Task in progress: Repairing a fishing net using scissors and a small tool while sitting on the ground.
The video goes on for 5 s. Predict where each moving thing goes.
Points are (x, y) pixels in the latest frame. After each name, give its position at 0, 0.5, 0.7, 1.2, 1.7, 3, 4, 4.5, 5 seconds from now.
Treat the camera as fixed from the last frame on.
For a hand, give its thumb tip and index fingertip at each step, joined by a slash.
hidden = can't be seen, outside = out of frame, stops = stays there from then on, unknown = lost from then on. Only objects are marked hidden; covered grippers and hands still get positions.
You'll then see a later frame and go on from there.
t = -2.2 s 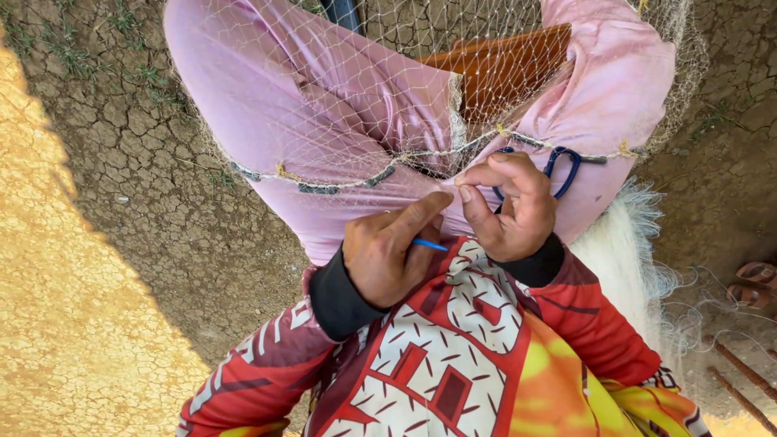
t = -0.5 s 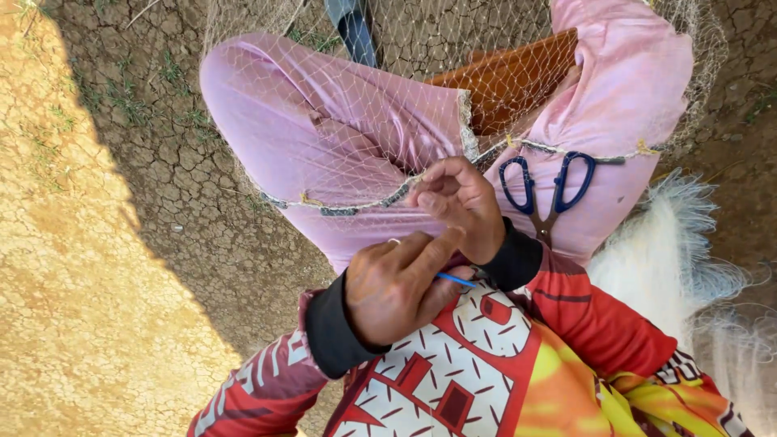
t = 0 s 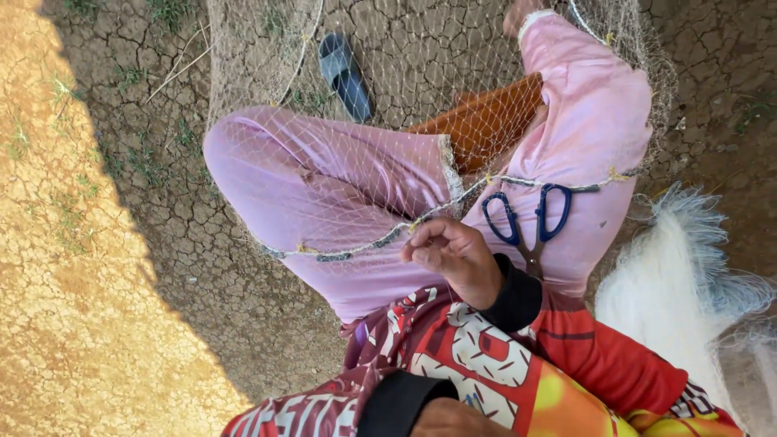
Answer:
blue-handled scissors: (528, 227) (528, 227) (528, 227) (553, 260) (466, 353) (365, 277) (363, 284) (363, 323) (363, 311)
blue netting needle: (458, 355) (482, 417) outside stops
left hand: (559, 436)/outside outside (394, 312)/(406, 297) (515, 297)/(537, 277) (431, 368)/(475, 327) (354, 299)/(359, 250) (350, 303)/(359, 268) (365, 349)/(385, 294) (373, 338)/(383, 287)
right hand: (422, 239)/(419, 219) (426, 241)/(414, 212) (453, 241)/(449, 212) (571, 301)/(564, 277) (526, 334)/(502, 308) (415, 233)/(416, 226) (415, 227)/(416, 219) (441, 198)/(440, 185) (400, 206)/(400, 200)

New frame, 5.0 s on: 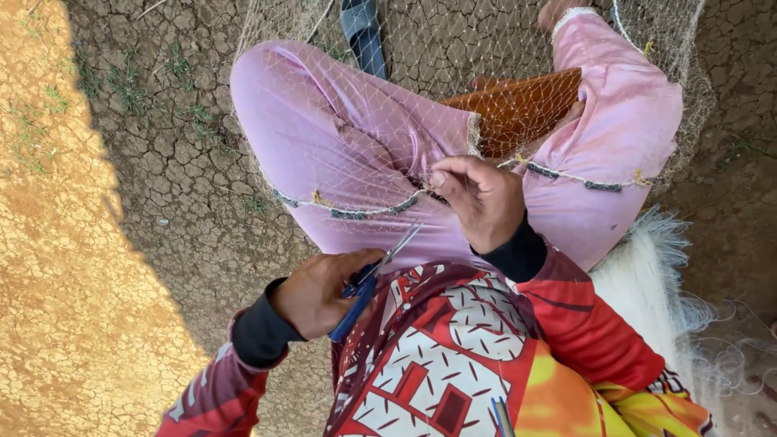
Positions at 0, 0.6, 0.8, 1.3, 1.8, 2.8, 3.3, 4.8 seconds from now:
blue-handled scissors: (371, 277) (430, 257) (437, 251) (448, 241) (434, 252) (360, 261) stops
blue netting needle: (501, 418) (501, 418) (501, 418) (501, 418) (501, 418) (371, 253) (313, 179) (468, 296)
fishing net with weighted rope: (455, 100) (461, 98) (458, 96) (456, 93) (456, 94) (446, 97) (466, 98) (476, 109)
left hand: (373, 307)/(388, 259) (432, 285)/(430, 236) (436, 276)/(431, 228) (444, 264)/(440, 220) (422, 277)/(425, 237) outside (427, 185)/(427, 173) (467, 307)/(481, 296)
right hand: (434, 177)/(433, 171) (481, 197)/(470, 201) (480, 206)/(475, 204) (477, 211)/(472, 212) (475, 216)/(473, 223) (448, 232)/(444, 222) (468, 242)/(466, 231) (461, 224)/(463, 210)

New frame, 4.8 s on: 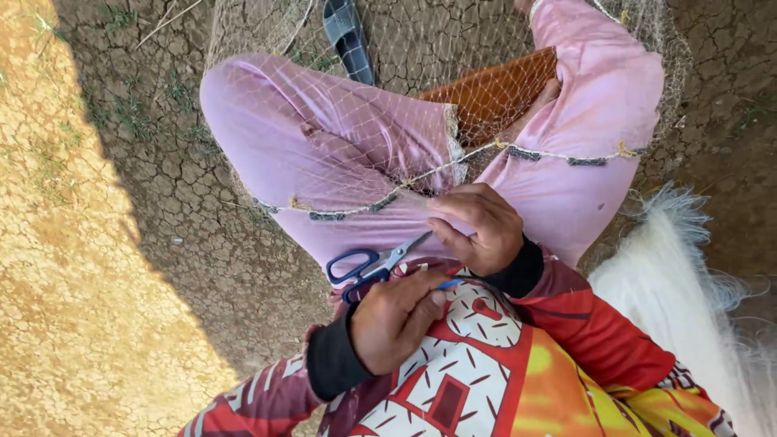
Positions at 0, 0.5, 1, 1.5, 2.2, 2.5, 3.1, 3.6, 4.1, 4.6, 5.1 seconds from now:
blue netting needle: (444, 285) (419, 217) (463, 217) (398, 255) (436, 271) (426, 276) (445, 295) (418, 231) (427, 213) (457, 190) (341, 183)
fishing net with weighted rope: (437, 103) (401, 112) (388, 111) (413, 119) (438, 115) (440, 112) (437, 106) (432, 103) (415, 104) (379, 93) (364, 62)
left hand: (441, 295)/(456, 284) (406, 219)/(402, 210) (436, 230)/(443, 207) (399, 267)/(403, 232) (417, 276)/(431, 261) (417, 278)/(427, 264) (436, 288)/(457, 281) (408, 232)/(406, 200) (408, 219)/(408, 197) (436, 216)/(433, 174) (304, 228)/(330, 219)
right hand: (432, 216)/(431, 202) (459, 206)/(450, 217) (454, 205)/(446, 219) (434, 210)/(428, 205) (458, 228)/(438, 212) (461, 231)/(445, 211) (434, 222)/(451, 205) (446, 210)/(473, 150) (455, 217)/(481, 149) (444, 208)/(481, 152) (432, 190)/(446, 146)

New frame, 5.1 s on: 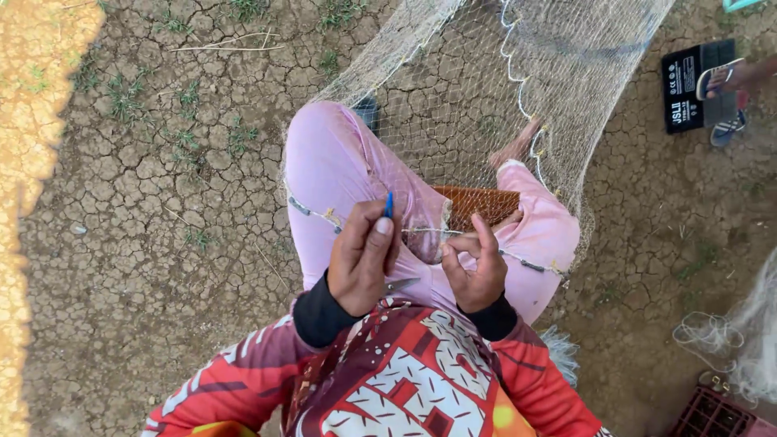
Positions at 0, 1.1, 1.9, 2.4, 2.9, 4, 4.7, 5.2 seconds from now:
blue netting needle: (388, 209) (401, 278) (398, 260) (416, 251) (445, 278) (479, 378) (503, 425) (577, 432)
fishing net with weighted rope: (455, 134) (459, 148) (480, 179) (480, 189) (492, 199) (489, 204) (502, 205) (513, 199)
left hand: (381, 223)/(399, 226) (399, 289)/(407, 284) (411, 278)/(418, 278) (428, 272)/(431, 274) (441, 282)/(438, 283) (475, 369)/(485, 359) (504, 420)/(503, 419) (562, 428)/(564, 421)
right hand: (447, 246)/(476, 216) outside (417, 240)/(414, 235) (425, 254)/(422, 249) (431, 259)/(411, 263) (414, 274)/(401, 262) (416, 273)/(415, 268) (431, 278)/(431, 274)

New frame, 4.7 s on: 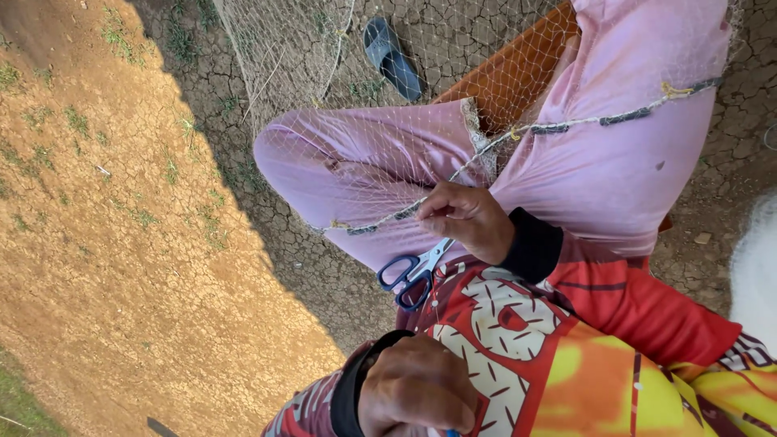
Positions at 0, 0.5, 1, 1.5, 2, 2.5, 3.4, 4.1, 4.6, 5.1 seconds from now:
blue netting needle: (452, 432) (567, 425) (679, 316) (432, 225) (412, 232) (428, 302) (446, 288) (391, 277) (403, 255) (399, 255)
fishing net with weighted rope: (449, 97) (427, 99) (409, 106) (429, 101) (425, 109) (409, 118) (402, 125) (418, 115) (433, 104) (420, 109)
left hand: (452, 426)/(457, 422) (537, 424)/(550, 409) (636, 334)/(657, 319) (414, 227)/(412, 209) (409, 236)/(404, 225) (426, 312)/(429, 286) (430, 294)/(442, 285) (394, 284)/(406, 268) (409, 262)/(416, 249) (404, 263)/(412, 249)
right hand: (428, 227)/(424, 222) (432, 232)/(431, 227) (432, 232)/(424, 227) (452, 227)/(441, 221) (450, 232)/(448, 232) (429, 229)/(435, 228) (422, 246)/(429, 248) (434, 228)/(436, 225) (434, 201)/(434, 197) (402, 181)/(392, 178)

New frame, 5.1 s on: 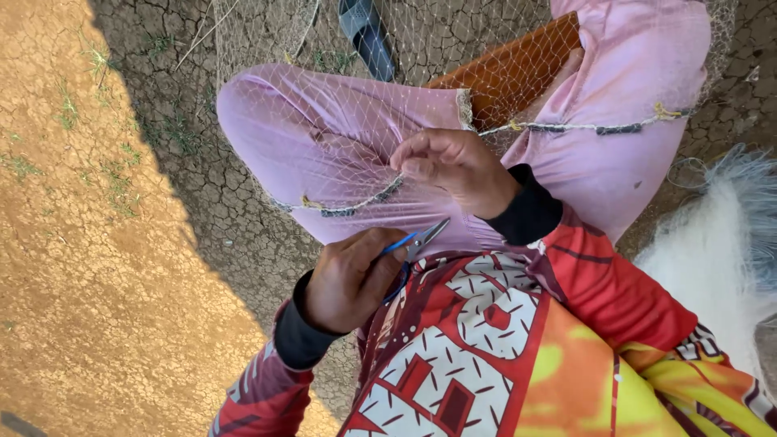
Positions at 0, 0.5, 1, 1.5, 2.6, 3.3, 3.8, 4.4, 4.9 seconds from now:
blue netting needle: (397, 244) (382, 216) (381, 191) (395, 195) (398, 206) (410, 226) (409, 231) (358, 237) (305, 234)
fishing net with weighted rope: (449, 95) (451, 98) (429, 94) (421, 94) (410, 92) (427, 94) (444, 97) (457, 95) (464, 90)
left hand: (402, 253)/(411, 240) (388, 224)/(401, 218) (388, 201)/(398, 198) (399, 203)/(409, 195) (400, 215)/(406, 201) (415, 231)/(423, 224) (419, 235)/(427, 228) (356, 233)/(362, 190) (316, 247)/(328, 229)
right hand: (407, 167)/(395, 163) (412, 179)/(403, 155) (437, 162)/(435, 163) (453, 152)/(448, 153) (456, 163)/(446, 155) (448, 175)/(445, 181) (456, 196)/(455, 202) (428, 217)/(419, 211) (452, 241)/(452, 238)

